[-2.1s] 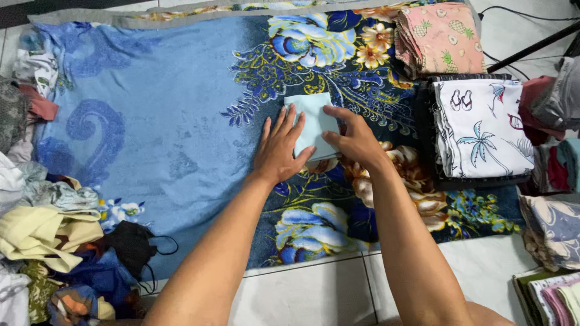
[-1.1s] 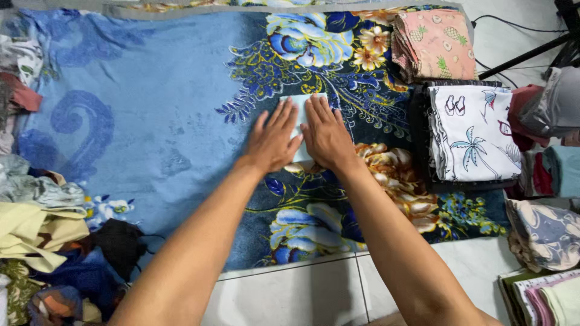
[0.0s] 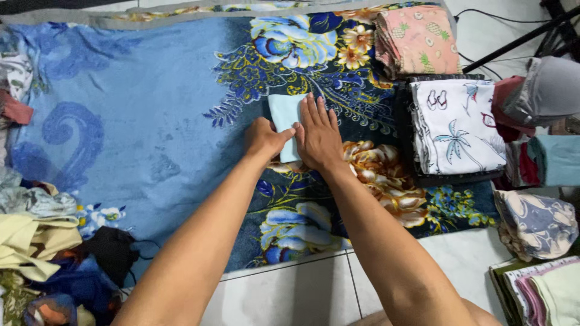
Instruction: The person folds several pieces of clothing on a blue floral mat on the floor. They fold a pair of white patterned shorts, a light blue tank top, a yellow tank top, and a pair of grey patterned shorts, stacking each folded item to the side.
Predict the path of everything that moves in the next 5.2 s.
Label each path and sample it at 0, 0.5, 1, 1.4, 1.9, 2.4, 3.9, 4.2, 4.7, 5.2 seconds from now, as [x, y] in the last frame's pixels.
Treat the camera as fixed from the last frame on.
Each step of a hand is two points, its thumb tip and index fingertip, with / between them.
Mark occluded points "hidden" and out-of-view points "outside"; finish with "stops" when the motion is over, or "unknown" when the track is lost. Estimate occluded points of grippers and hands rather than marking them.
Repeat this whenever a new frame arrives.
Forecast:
light blue tank top: [290, 127] [304, 129] [466, 207] outside outside outside [541, 308] stops
yellow tank top: [32, 245] [32, 245] [32, 245] [32, 245] [32, 245] [32, 245] [32, 245] [32, 245] [32, 245] [15, 239]
left hand: [294, 131]/[275, 132] [302, 121]/[311, 114] [469, 209]/[484, 178] outside [565, 300]/outside [576, 306]/outside outside/[56, 218] outside outside outside
right hand: [297, 125]/[306, 99] [324, 114]/[341, 94] [496, 199]/[463, 186] outside outside outside [421, 229]/[357, 182] [138, 229]/[127, 195] outside [17, 252]/[6, 238]

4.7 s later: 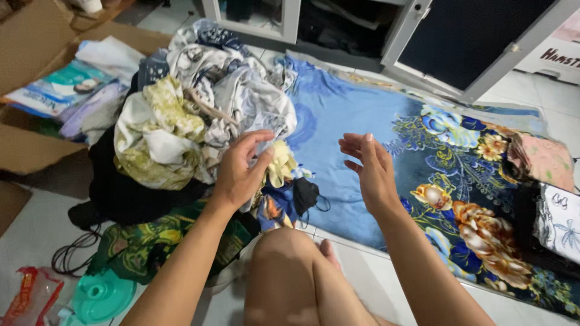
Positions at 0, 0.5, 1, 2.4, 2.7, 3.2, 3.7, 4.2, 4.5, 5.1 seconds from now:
yellow tank top: [281, 163] [277, 157] [290, 147] [439, 190] [436, 187] [428, 184] [461, 171] [486, 180] [426, 202] [411, 181]
left hand: [270, 147]/[271, 135] [269, 153]/[267, 140] [269, 126]/[263, 119] [433, 163]/[443, 166] [423, 154]/[421, 157] [412, 151]/[408, 151] [431, 137]/[426, 136] [452, 141]/[446, 141] [405, 154]/[399, 153] [394, 188]/[405, 166]
right hand: [369, 135]/[345, 138] [284, 163]/[278, 154] [299, 134]/[299, 131] [491, 191]/[496, 190] [482, 199]/[494, 184] [486, 197]/[494, 188] [537, 176]/[540, 176] outside [490, 178]/[491, 178] [432, 192]/[434, 182]

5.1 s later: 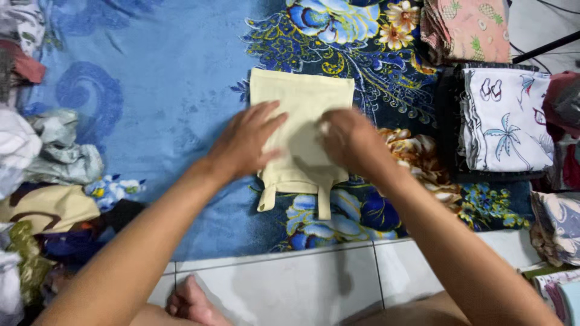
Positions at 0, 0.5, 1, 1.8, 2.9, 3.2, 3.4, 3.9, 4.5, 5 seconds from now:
yellow tank top: [299, 127] [303, 142] [306, 138] [306, 139] [301, 140] [302, 139] [304, 139] [305, 142] [307, 141] [304, 137]
left hand: [276, 150]/[278, 113] [277, 202]/[260, 190] [273, 215]/[261, 210] [251, 200]/[243, 191] [252, 176]/[248, 174] [251, 180]/[251, 174] [246, 187]/[254, 177] [280, 235]/[269, 216] [274, 234]/[278, 218] [281, 177]/[276, 176]
right hand: [326, 140]/[325, 124] [294, 185]/[284, 174] [295, 186]/[287, 174] [295, 188]/[287, 176] [338, 176]/[334, 167] [338, 177]/[334, 166] [339, 178]/[337, 167] [335, 241]/[331, 226] [334, 234]/[330, 225] [342, 189]/[341, 182]

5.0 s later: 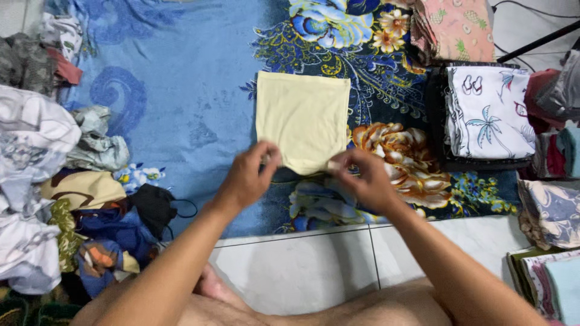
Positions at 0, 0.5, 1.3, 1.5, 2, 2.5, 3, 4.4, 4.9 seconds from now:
yellow tank top: [302, 121] [304, 105] [304, 104] [305, 105] [304, 115] [300, 116] [311, 116] [328, 111] [323, 116]
left hand: [280, 157]/[277, 156] [283, 71]/[278, 68] [264, 120]/[248, 109] [268, 121]/[251, 109] [292, 128]/[288, 95] [267, 128]/[245, 105] [297, 118]/[296, 100] [330, 140]/[326, 95] [330, 152]/[311, 91]
right hand: [336, 170]/[336, 164] [330, 80]/[334, 68] [340, 131]/[359, 118] [338, 131]/[355, 115] [322, 119]/[328, 96] [310, 122]/[312, 95] [310, 110]/[303, 101] [334, 114]/[334, 95] [331, 119]/[344, 91]

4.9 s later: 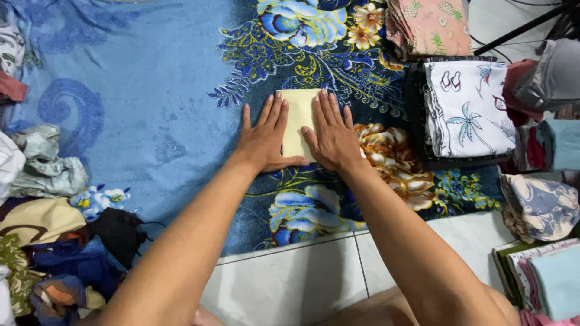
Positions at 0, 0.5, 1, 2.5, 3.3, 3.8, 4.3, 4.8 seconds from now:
yellow tank top: [298, 125] [299, 125] [316, 129] [540, 261] [533, 246] [533, 246] [533, 246] hidden
left hand: [307, 164]/[283, 100] [302, 130]/[278, 123] [320, 115]/[332, 109] [566, 269]/[577, 223] outside [500, 275]/[459, 161] unknown
right hand: [306, 129]/[318, 98] [309, 129]/[319, 100] [347, 119]/[355, 104] outside outside outside [441, 273]/[285, 191] outside

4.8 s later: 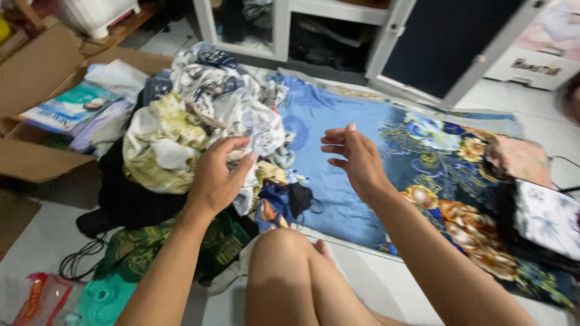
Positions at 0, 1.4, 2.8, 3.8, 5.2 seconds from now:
grey patterned shorts: hidden [312, 111] [411, 178] [400, 187] [401, 199]
left hand: [252, 155]/[246, 142] [282, 132]/[258, 124] [390, 169]/[393, 155] [419, 192]/[409, 160] [392, 169]/[401, 166]
right hand: [353, 125]/[329, 135] [329, 122]/[328, 116] [443, 179]/[448, 167] [412, 186]/[414, 177] [437, 199]/[424, 190]

